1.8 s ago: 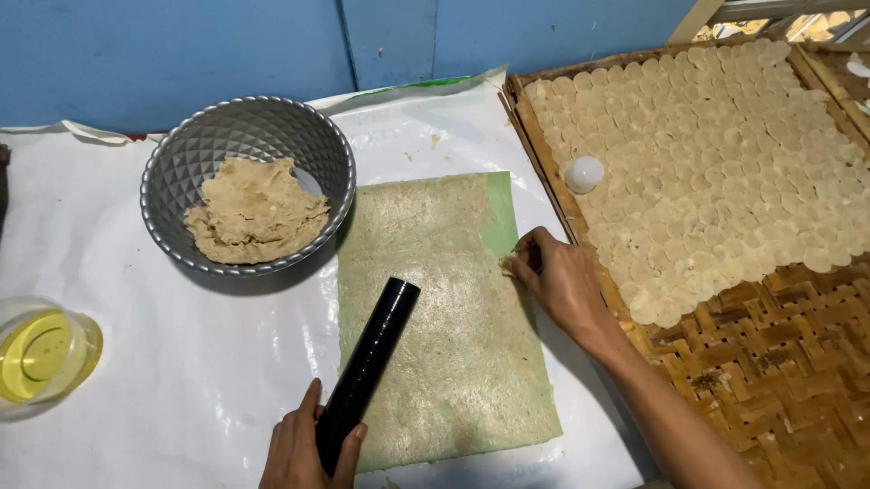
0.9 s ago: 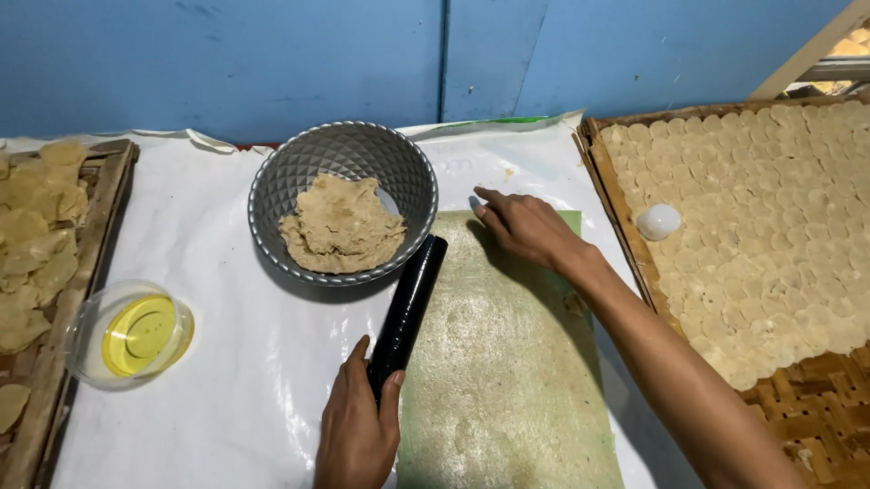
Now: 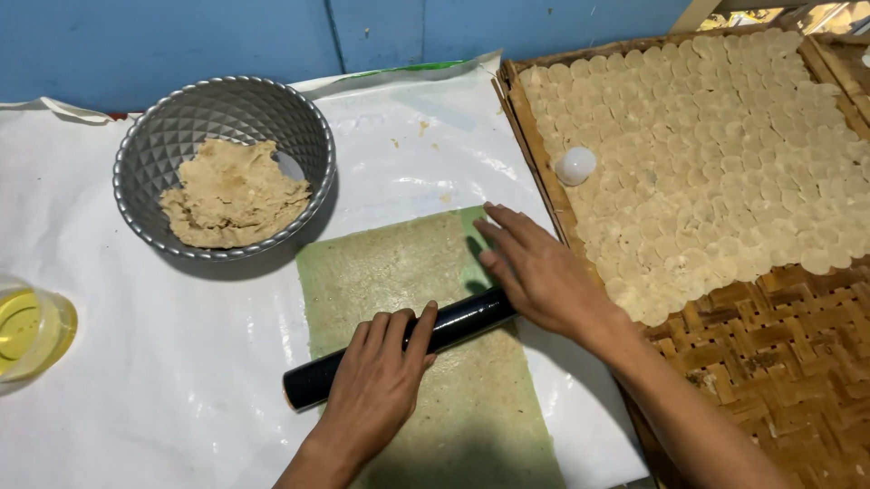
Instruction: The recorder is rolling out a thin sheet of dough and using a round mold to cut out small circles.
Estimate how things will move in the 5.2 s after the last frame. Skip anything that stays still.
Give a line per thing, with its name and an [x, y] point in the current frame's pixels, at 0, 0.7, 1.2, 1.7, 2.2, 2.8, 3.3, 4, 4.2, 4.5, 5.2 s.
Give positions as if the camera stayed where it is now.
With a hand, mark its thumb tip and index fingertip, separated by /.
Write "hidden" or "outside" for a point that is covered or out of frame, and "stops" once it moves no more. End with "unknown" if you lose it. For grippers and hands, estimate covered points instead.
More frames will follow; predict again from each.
black rolling pin: [415, 340] [447, 372] [434, 358] [436, 377] [431, 331] [436, 347] [449, 393] [430, 310] [429, 320] [441, 384] [434, 363]
left hand: [432, 351]/[427, 301] [478, 417]/[477, 382] [449, 358]/[437, 321] [450, 389]/[457, 341] [464, 309]/[424, 265] [474, 341]/[429, 289] [477, 440]/[455, 377] [446, 331]/[432, 281] [448, 336]/[434, 286] [449, 399]/[445, 355] [454, 370]/[418, 317]
right hand: [483, 257]/[479, 224] [526, 369]/[524, 305] [547, 325]/[528, 293] [512, 337]/[500, 284] [501, 290]/[499, 245] [506, 323]/[507, 268] [539, 421]/[539, 358] [514, 222]/[512, 188] [548, 259]/[534, 208] [529, 394]/[532, 335] [516, 364]/[525, 299]

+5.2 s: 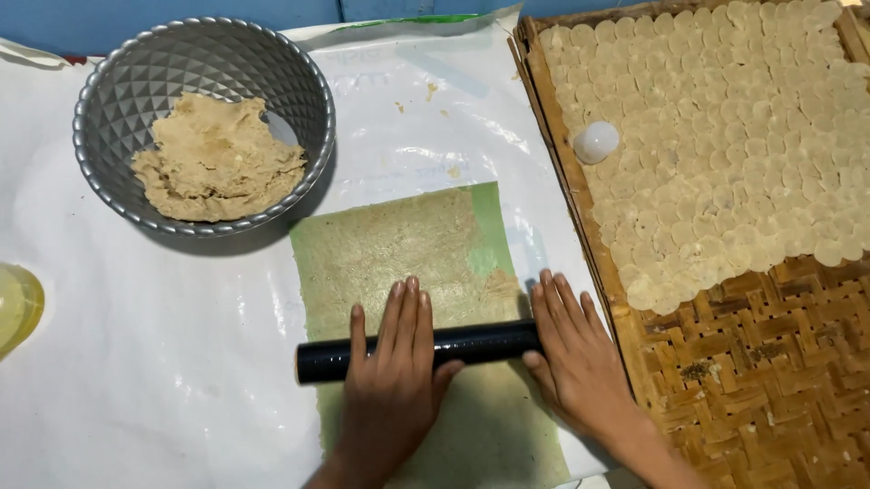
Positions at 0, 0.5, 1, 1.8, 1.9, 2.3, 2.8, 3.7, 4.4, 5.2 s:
black rolling pin: [438, 348] [435, 303] [437, 339] [397, 255] [391, 241] [407, 272] [402, 282] [418, 264] [461, 329] [459, 326]
left hand: [459, 356]/[421, 298] [454, 328]/[439, 274] [454, 357]/[438, 316] [445, 242]/[411, 194] [441, 267]/[421, 219] [436, 283]/[420, 235] [437, 245]/[397, 205] [438, 277]/[418, 234] [469, 372]/[451, 314] [455, 372]/[426, 308]
right hand: [523, 351]/[536, 284] [562, 220]/[541, 181] [536, 338]/[540, 284] [464, 147]/[486, 108] [466, 122]/[496, 84] [530, 200]/[515, 149] [469, 238]/[475, 191] [524, 187]/[521, 162] [521, 346]/[511, 279] [447, 295]/[438, 235]

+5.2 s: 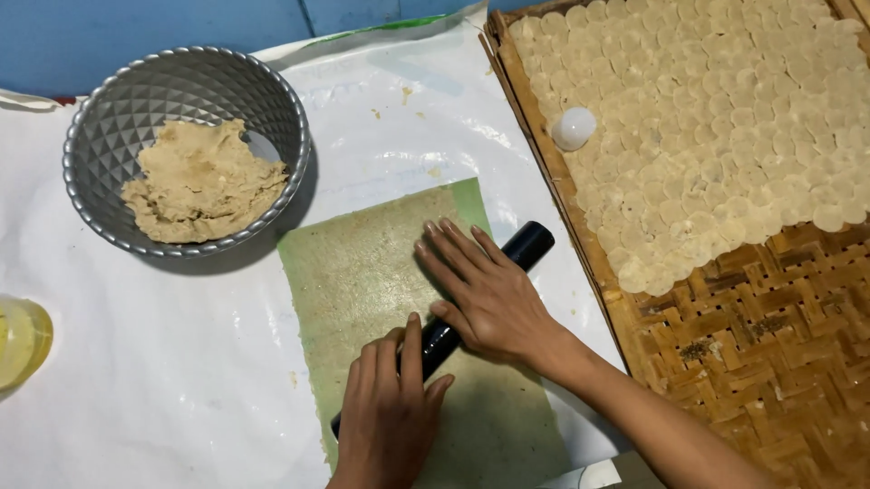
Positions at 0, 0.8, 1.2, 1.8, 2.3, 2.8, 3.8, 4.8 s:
black rolling pin: [446, 333] [469, 352] [337, 339] [322, 338] [317, 337] [316, 338] [354, 317] [398, 272]
left hand: [448, 378]/[413, 318] [445, 444]/[409, 380] [354, 440]/[294, 396] [339, 439]/[281, 395] [334, 446]/[283, 392] [333, 437]/[277, 394] [355, 424]/[302, 367] [359, 297]/[379, 251]
right hand: [430, 303]/[417, 245] [562, 350]/[551, 320] [560, 352]/[528, 307] [551, 327]/[524, 285] [534, 300]/[500, 254] [489, 253]/[485, 244] [451, 269]/[451, 275] [456, 246]/[452, 197]

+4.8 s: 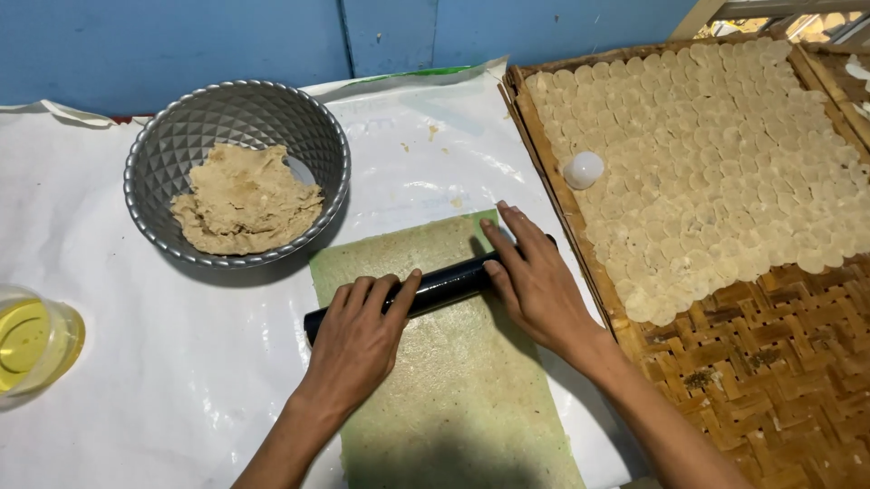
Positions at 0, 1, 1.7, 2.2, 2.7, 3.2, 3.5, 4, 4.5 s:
black rolling pin: [431, 288] [432, 277] [432, 258] [432, 309] [358, 319] [360, 310] [352, 312] [356, 318] [341, 295]
small pinch of dough: hidden hidden hidden hidden hidden hidden hidden [353, 162] [494, 243]
left hand: [390, 311]/[412, 269] [451, 274]/[405, 228] [452, 230]/[408, 184] [390, 332]/[419, 282] [361, 330]/[346, 295] [336, 341]/[333, 325] [337, 340]/[329, 329] [363, 338]/[344, 292] [347, 317]/[311, 281]
right hand: [488, 266]/[484, 221] [480, 259]/[481, 215] [478, 224]/[482, 185] [493, 204]/[489, 193] [342, 207]/[357, 164] [186, 201]/[178, 203] [184, 192]/[190, 193] [349, 173]/[359, 163] [496, 248]/[497, 244]

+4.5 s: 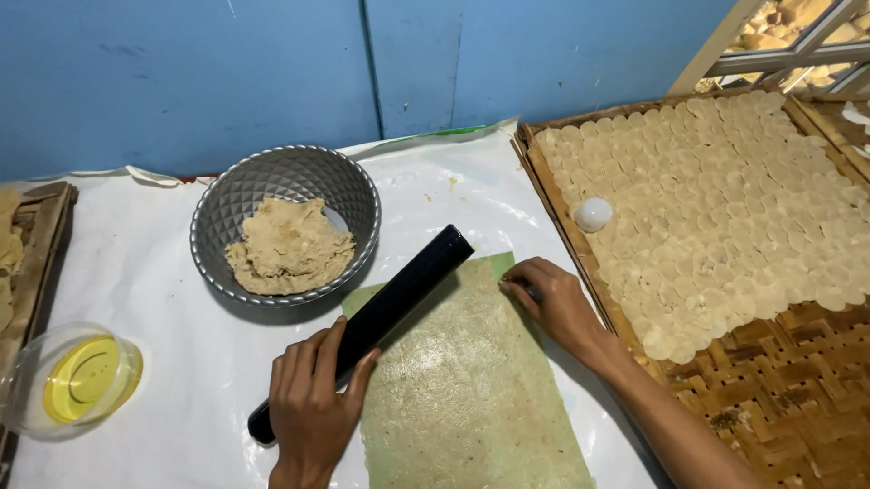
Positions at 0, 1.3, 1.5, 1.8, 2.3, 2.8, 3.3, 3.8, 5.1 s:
black rolling pin: [364, 333] [438, 318] [437, 316] [439, 320] [444, 336] [464, 364] [439, 306] [445, 324] [449, 325]
left hand: [370, 354]/[338, 320] [450, 333]/[443, 292] [447, 330]/[441, 288] [451, 328]/[441, 287] [449, 347]/[450, 306] [499, 422]/[486, 367] [467, 277]/[425, 251] [480, 329]/[443, 290] [493, 333]/[457, 292]
right hand: [505, 288]/[506, 284] [487, 264]/[478, 230] [500, 258]/[484, 226] [515, 229]/[490, 215] [504, 273]/[495, 233] [555, 351]/[547, 299] [495, 253]/[493, 223] [516, 309]/[514, 264] [518, 323]/[521, 271]

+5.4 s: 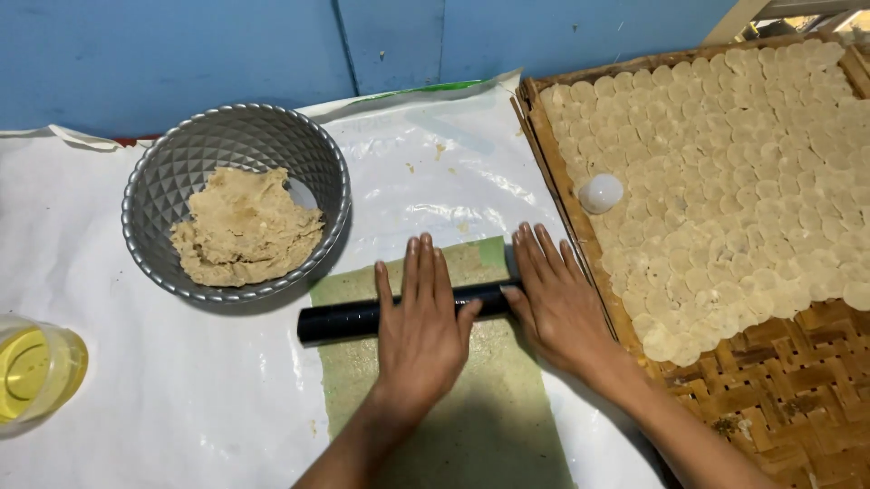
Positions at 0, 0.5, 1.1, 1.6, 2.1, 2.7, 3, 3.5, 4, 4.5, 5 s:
black rolling pin: [430, 307] [420, 260] [431, 363] [415, 289] [412, 276] [446, 344] [489, 380] [419, 341] [230, 373] [197, 377] [176, 382]
left hand: [477, 299]/[433, 252] [461, 219]/[434, 186] [468, 371]/[451, 319] [435, 232]/[394, 187] [438, 284]/[421, 240] [471, 373]/[427, 317] [514, 442]/[471, 375] [413, 440]/[379, 381] [274, 475]/[244, 433] [249, 475]/[223, 435] [235, 473]/[211, 433]
right hand: [503, 290]/[517, 238] [496, 143]/[524, 116] [542, 308]/[526, 263] [472, 218]/[474, 179] [506, 131]/[495, 110] [452, 307]/[441, 244] [551, 402]/[543, 331] [573, 339]/[536, 291] [571, 347]/[533, 307] [561, 308]/[539, 266] [555, 294]/[525, 256]

